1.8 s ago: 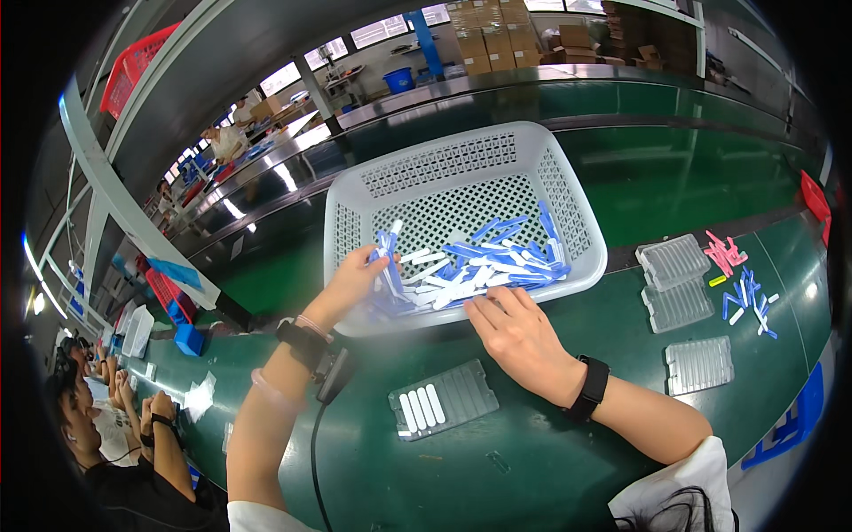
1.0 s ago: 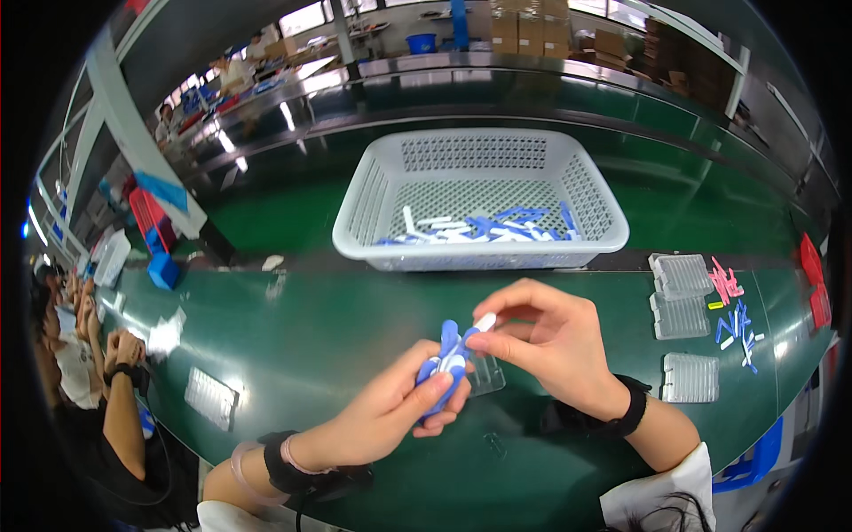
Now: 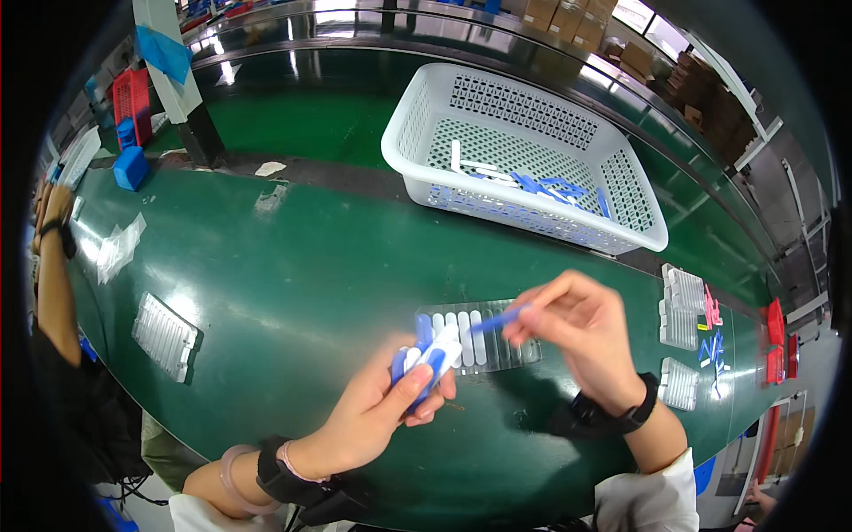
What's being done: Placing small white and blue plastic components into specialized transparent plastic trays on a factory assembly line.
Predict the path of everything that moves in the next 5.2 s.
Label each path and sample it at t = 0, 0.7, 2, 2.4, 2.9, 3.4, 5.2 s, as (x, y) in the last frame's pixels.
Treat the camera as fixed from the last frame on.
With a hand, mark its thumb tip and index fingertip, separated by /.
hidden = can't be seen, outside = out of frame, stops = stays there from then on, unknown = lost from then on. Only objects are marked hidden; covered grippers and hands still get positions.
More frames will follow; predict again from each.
bunch of blue and white plastic pieces: (423, 366) (454, 401) (432, 387) (428, 387) (432, 381) (429, 381) (440, 401)
blue and white plastic piece: hidden (464, 383) (501, 333) (501, 333) (501, 333) (501, 333) hidden
blue and white plastic piece: hidden hidden (532, 331) (507, 316) (516, 328) (516, 328) hidden
left hand: (427, 372)/(442, 355) (456, 413)/(468, 401) (443, 394)/(461, 376) (437, 390)/(453, 374) (442, 393)/(455, 371) (440, 385)/(455, 364) (452, 407)/(459, 386)
right hand: (532, 311)/(529, 308) (482, 373)/(477, 359) (541, 311)/(538, 310) (513, 312)/(514, 290) (474, 385)/(471, 375) (550, 376)/(539, 343) (464, 392)/(454, 375)

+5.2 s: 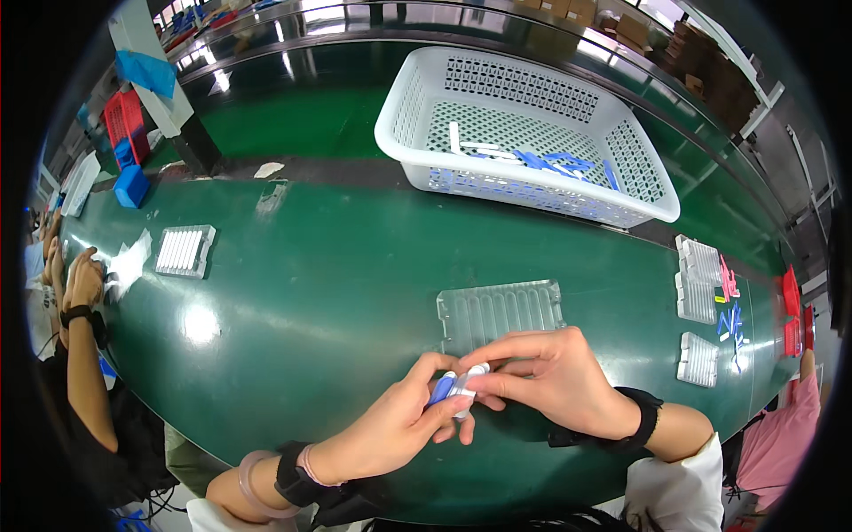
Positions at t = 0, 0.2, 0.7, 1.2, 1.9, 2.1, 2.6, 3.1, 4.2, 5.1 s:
bunch of blue and white plastic pieces: (453, 391) (443, 388) (436, 373) (445, 378) (409, 349) (407, 344) (441, 375) (437, 371) (430, 359) (424, 359)
blue and white plastic piece: hidden hidden hidden (463, 381) (463, 296) (459, 312) (459, 323) stops
blue and white plastic piece: hidden hidden hidden hidden hidden hidden hidden (471, 369) (472, 321) (472, 323)
left hand: (464, 397)/(472, 374) (462, 391)/(480, 362) (441, 371)/(468, 354) (456, 382)/(475, 360) (423, 348)/(431, 341) (415, 341)/(427, 328) (458, 383)/(474, 361) (456, 375)/(474, 353) (442, 364)/(455, 349) (438, 364)/(452, 350)
right hand: (475, 380)/(465, 363) (479, 371)/(470, 362) (463, 424)/(470, 402) (480, 369)/(473, 346) (491, 325)/(483, 311) (487, 370)/(470, 351) (485, 348)/(473, 331) (488, 353)/(490, 341) (477, 360)/(475, 325) (496, 293)/(503, 282)

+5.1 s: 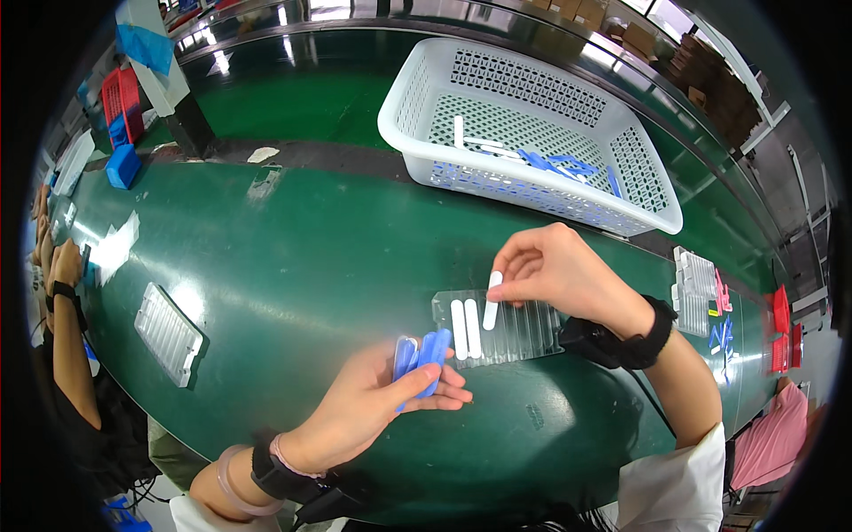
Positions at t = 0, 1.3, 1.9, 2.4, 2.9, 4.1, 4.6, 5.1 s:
clear slotted plastic tray: (499, 326) (499, 326) (499, 326) (499, 326) (499, 326) (500, 323) (292, 238) (213, 219)
bunch of blue and white plastic pieces: (421, 362) (422, 369) (429, 372) (428, 375) (422, 373) (455, 397) (478, 438) (465, 450)
blue and white plastic piece: (493, 301) (489, 325) (489, 325) (489, 325) (489, 325) (489, 325) hidden hidden
blue and white plastic piece: hidden (477, 369) (503, 326) (503, 326) (503, 326) (503, 326) hidden hidden
blue and white plastic piece: hidden hidden hidden (525, 282) hidden (523, 321) hidden hidden
left hand: (436, 368)/(449, 353) (447, 374)/(458, 359) (446, 380)/(458, 360) (444, 375)/(461, 361) (443, 377)/(457, 359) (464, 427)/(487, 361) (473, 454)/(512, 427) (470, 461)/(487, 461)
right hand: (497, 296)/(504, 284) (506, 341)/(495, 327) (490, 370)/(483, 322) (527, 289)/(529, 271) (513, 328)/(508, 318) (552, 333)/(548, 277) (338, 278)/(323, 183) (220, 362)/(182, 287)

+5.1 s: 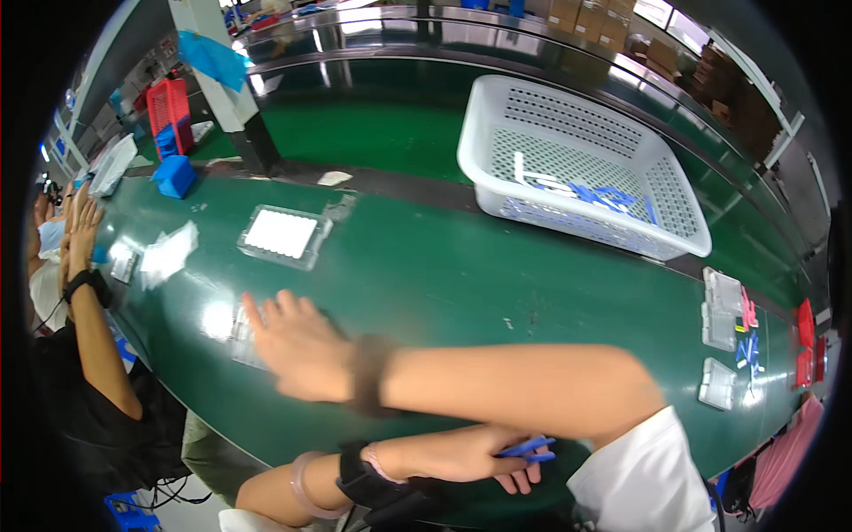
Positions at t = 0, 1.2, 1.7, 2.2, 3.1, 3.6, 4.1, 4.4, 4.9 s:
clear slotted plastic tray: (253, 335) (572, 342) stops
bunch of blue and white plastic pieces: (527, 450) (497, 362) (505, 371) (508, 391) (508, 378) (512, 379) (503, 365) (504, 371) (516, 375)
blue and white plastic piece: hidden hidden (536, 356) (510, 381) (549, 350) (544, 345) stops
blue and white plastic piece: hidden hidden hidden hidden hidden (522, 376) (554, 342) stops
blue and white plastic piece: hidden hidden hidden hidden hidden hidden hidden (537, 363) (563, 346)
left hand: (532, 458)/(544, 460) (506, 359)/(516, 353) (521, 370)/(533, 363) (525, 395)/(538, 397) (520, 385)/(532, 362) (524, 383)/(528, 367) (507, 366)/(516, 353) (517, 372)/(522, 360) (520, 379)/(527, 360)
right hand: (291, 368)/(258, 294) (545, 340)/(546, 321) (550, 353)/(536, 338) (521, 384)/(509, 363) (554, 355)/(554, 315) (540, 374)/(538, 359) (566, 392)/(561, 365) (555, 357)/(550, 349) (569, 394)/(567, 365)

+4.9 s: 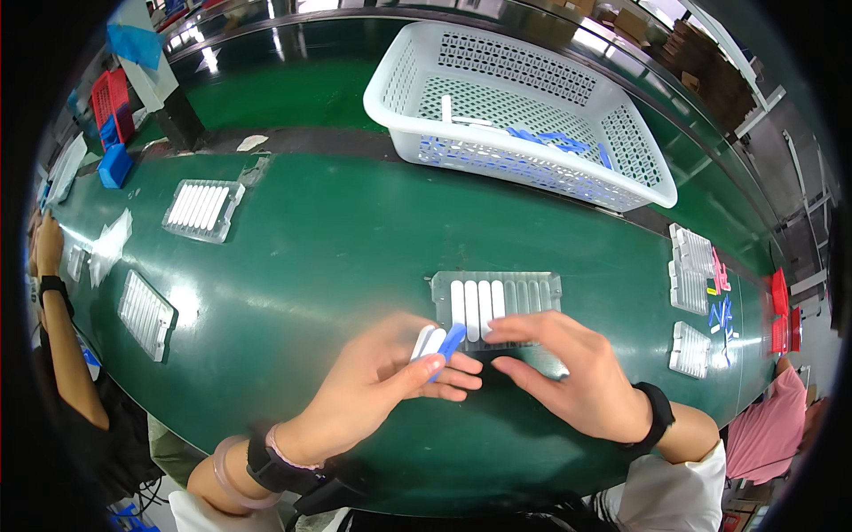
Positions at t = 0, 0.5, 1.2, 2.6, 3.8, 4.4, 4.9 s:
clear slotted plastic tray: (497, 309) (497, 309) (497, 309) (497, 309) (497, 309) (350, 255) (154, 220)
bunch of blue and white plastic pieces: (437, 347) (420, 346) (439, 350) (458, 377) hidden hidden hidden
blue and white plastic piece: hidden (523, 280) (512, 310) (512, 310) (512, 310) hidden hidden
blue and white plastic piece: hidden hidden (493, 314) (522, 310) (522, 310) hidden hidden
left hand: (440, 353)/(450, 328) (429, 343)/(458, 336) (446, 363)/(458, 343) (452, 376)/(466, 384) (462, 398)/(483, 404) (482, 433)/(499, 436) (470, 444)/(477, 447)
right hand: (506, 368)/(499, 334) (526, 275)/(529, 266) (510, 312)/(509, 301) (511, 366)/(500, 323) (545, 375)/(551, 336) (433, 296)/(419, 188) (163, 356)/(140, 279)

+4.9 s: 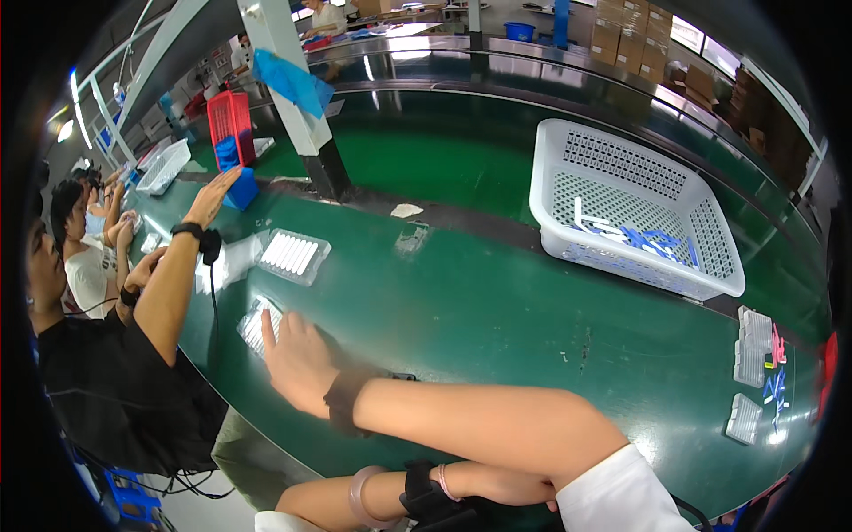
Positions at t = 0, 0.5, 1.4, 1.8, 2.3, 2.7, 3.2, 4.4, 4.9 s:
clear slotted plastic tray: (264, 327) (532, 386) (618, 407) stops
bunch of blue and white plastic pieces: hidden hidden hidden hidden hidden (596, 252) (592, 239) (642, 378) (573, 434)
left hand: (565, 485)/(566, 490) (560, 490)/(571, 490) (577, 256)/(578, 229) (570, 261)/(573, 230) (572, 268)/(576, 249) (598, 278)/(598, 256) (593, 237)/(599, 228) (650, 354)/(658, 354) (584, 419)/(597, 407)
right hand: (277, 378)/(270, 306) (567, 421)/(562, 350) (662, 320)/(664, 300) (661, 323)/(664, 310) (660, 330)/(661, 322) (662, 329)/(663, 321) (666, 321)/(671, 296) (677, 347)/(662, 319) (622, 391)/(615, 381)

